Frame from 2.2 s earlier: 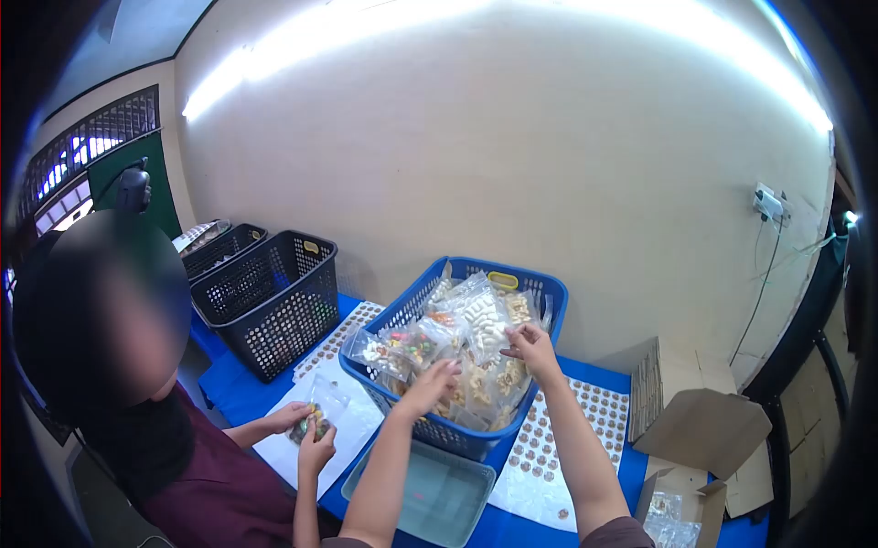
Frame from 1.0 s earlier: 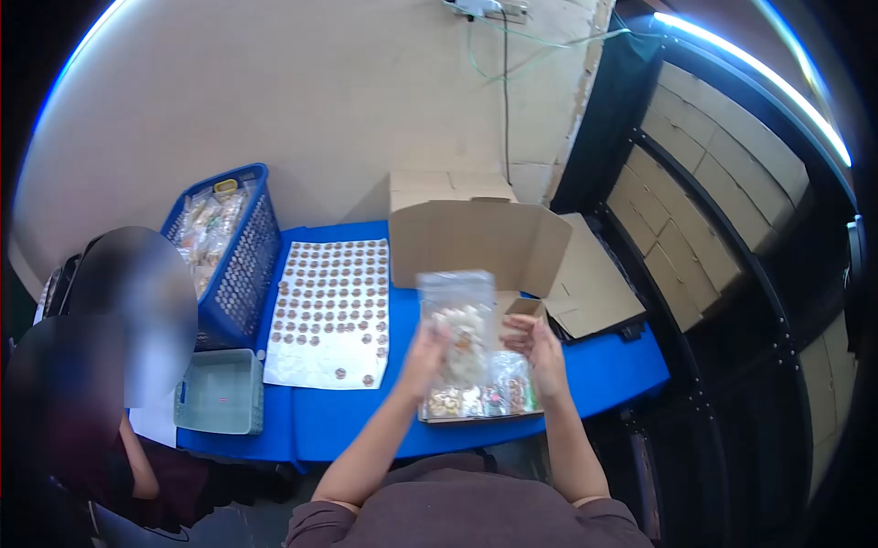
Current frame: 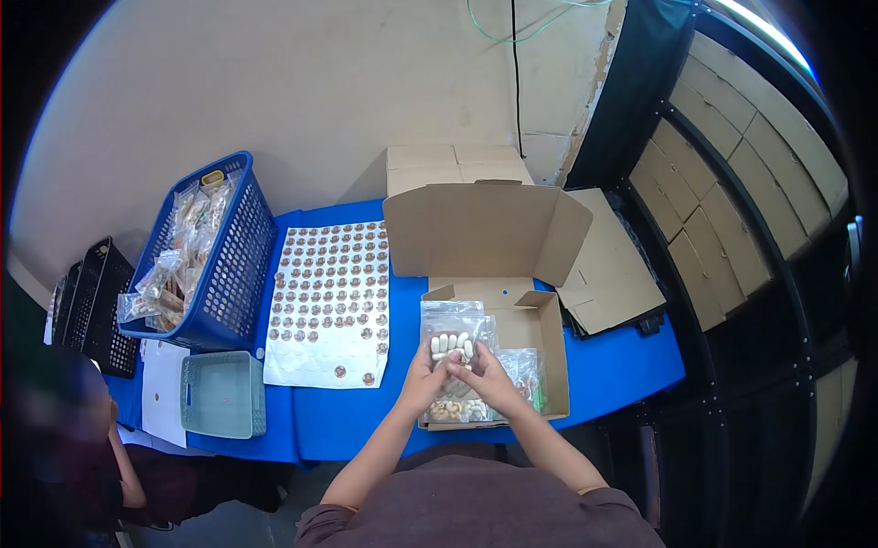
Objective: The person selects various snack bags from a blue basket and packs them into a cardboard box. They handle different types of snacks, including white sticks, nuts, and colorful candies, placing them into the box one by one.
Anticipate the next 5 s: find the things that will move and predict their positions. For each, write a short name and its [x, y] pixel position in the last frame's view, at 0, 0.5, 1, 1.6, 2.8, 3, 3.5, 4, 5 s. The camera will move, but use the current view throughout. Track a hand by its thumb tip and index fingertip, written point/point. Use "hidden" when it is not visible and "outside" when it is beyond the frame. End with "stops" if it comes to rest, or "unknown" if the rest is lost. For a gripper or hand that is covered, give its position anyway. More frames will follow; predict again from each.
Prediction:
clear bag of white stick snacks: [453, 342] [462, 355] [471, 360] [480, 365] [462, 349] [439, 347] [456, 370] [458, 363] [463, 348]
left hand: [453, 353]/[447, 335] [466, 374]/[458, 354] [439, 343]/[454, 345] [471, 365]/[470, 348] [422, 358]/[425, 337] [455, 368]/[447, 339] [432, 360]/[437, 339] [445, 368]/[447, 355] [450, 362]/[447, 350]
right hand: [455, 358]/[456, 339] [474, 338]/[468, 328] [493, 345]/[474, 341] [477, 343]/[474, 335] [484, 332]/[463, 327] [460, 363]/[444, 339] [473, 348]/[462, 342] [463, 355]/[456, 349] [472, 360]/[464, 350]

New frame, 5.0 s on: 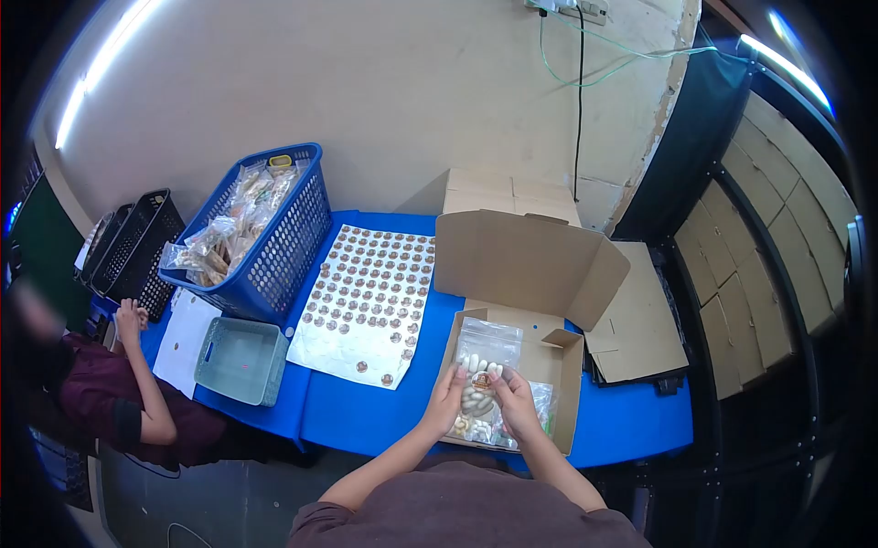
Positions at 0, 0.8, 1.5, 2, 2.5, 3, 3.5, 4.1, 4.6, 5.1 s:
clear bag of white stick snacks: [483, 364] [498, 410] [493, 403] stops
clear bag of cashew-shaped snacks: hidden hidden hidden hidden hidden hidden [233, 195] [213, 208] [190, 229] [149, 243]
clear bag of colorful candies: hidden hidden hidden [179, 254] [210, 235] [275, 197] stops
left hand: [468, 375]/[468, 364] [474, 401]/[463, 368] [257, 318]/[256, 304] [193, 273]/[192, 262] [183, 259]/[183, 251] [183, 258]/[183, 253] [185, 255]/[186, 252] [186, 247]/[191, 255] [193, 232]/[194, 230] [157, 251]/[153, 247]
right hand: [489, 377]/[483, 367] [520, 433]/[534, 405] [487, 372]/[499, 353] [243, 269]/[234, 251] [219, 250]/[223, 248] [226, 266]/[234, 251] [242, 192]/[245, 190] [219, 205]/[226, 197] [212, 230]/[220, 230] [254, 268]/[265, 261]

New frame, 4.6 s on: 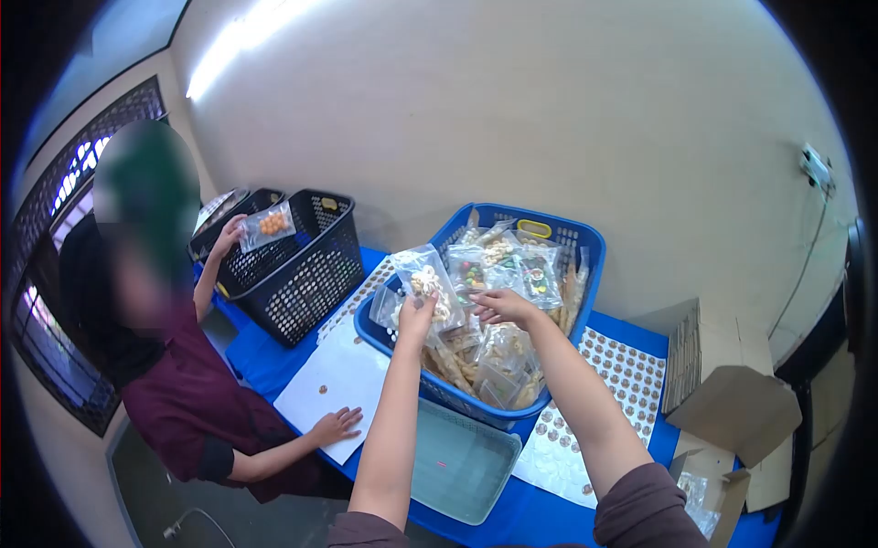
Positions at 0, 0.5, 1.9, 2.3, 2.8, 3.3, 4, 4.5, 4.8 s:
clear bag of cashew-shaped snacks: [427, 285] [392, 304] outside outside outside outside outside [709, 536] [709, 540]
left hand: [435, 292]/[430, 286] [416, 328]/[397, 311] outside outside outside outside outside/[704, 544] [717, 528]/[717, 515] [721, 516]/[723, 502]
right hand: [471, 302]/[470, 300] [503, 361]/[506, 351] outside outside outside outside outside [722, 523]/[718, 517] [735, 506]/[725, 505]

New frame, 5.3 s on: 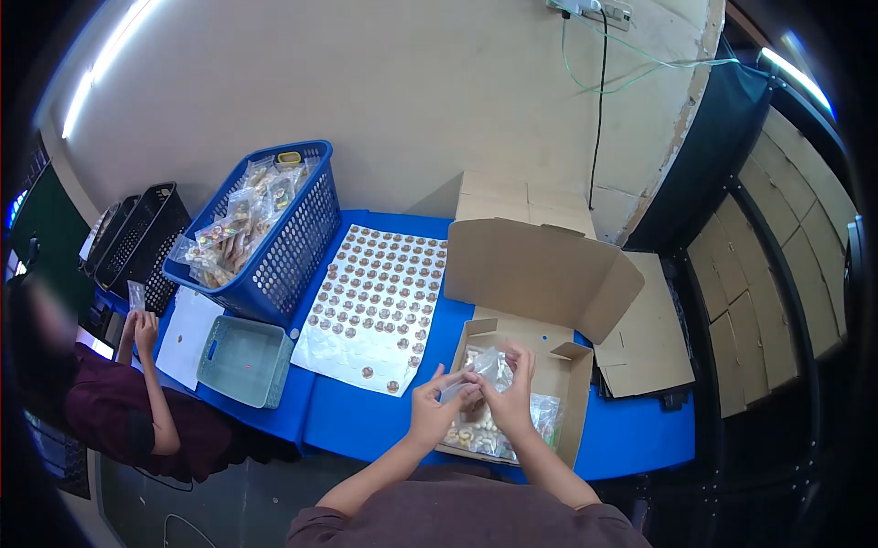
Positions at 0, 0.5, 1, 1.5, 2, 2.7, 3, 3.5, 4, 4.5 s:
clear bag of cashew-shaped snacks: [475, 392] [485, 393] [482, 388] [480, 397] [462, 421] [470, 424] [483, 396] [476, 412] [556, 367] [529, 374]
left hand: [471, 390]/[472, 369] [460, 393]/[452, 353] [472, 393]/[475, 385] [482, 425]/[472, 386] [444, 399]/[455, 383] [459, 400]/[469, 395] [436, 388]/[444, 365] [466, 405]/[476, 396] [418, 380]/[428, 357] [397, 372]/[391, 347]
right hand: [490, 365]/[494, 350] [523, 363]/[499, 361] [492, 391]/[490, 377] [499, 385]/[494, 379] [480, 398]/[467, 402] [474, 396]/[472, 381] [510, 375]/[498, 366] [474, 405]/[474, 392] [579, 365]/[575, 361] [548, 391]/[561, 375]

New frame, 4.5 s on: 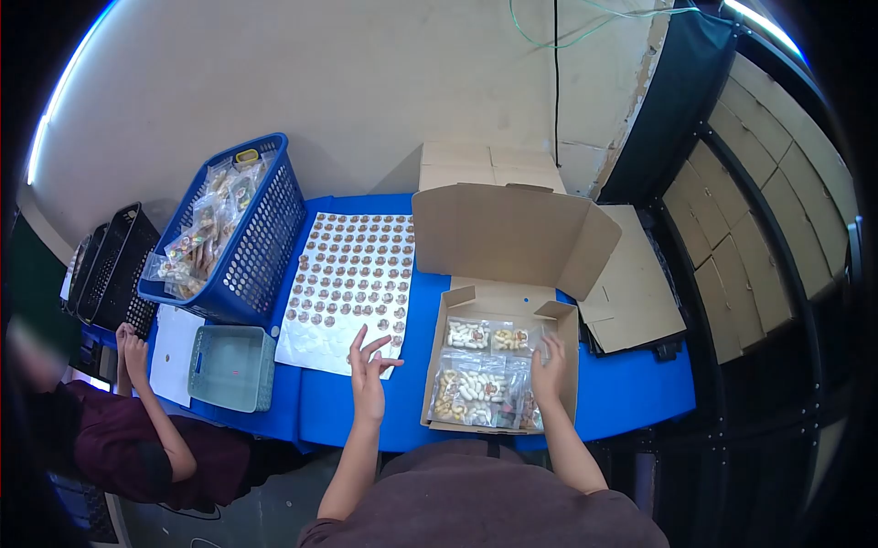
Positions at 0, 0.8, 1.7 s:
left hand: [375, 354]/[366, 328] [338, 367]/[327, 342] [152, 265]/[151, 262]
right hand: [535, 353]/[547, 336] [499, 372]/[511, 343] [274, 271]/[265, 233]

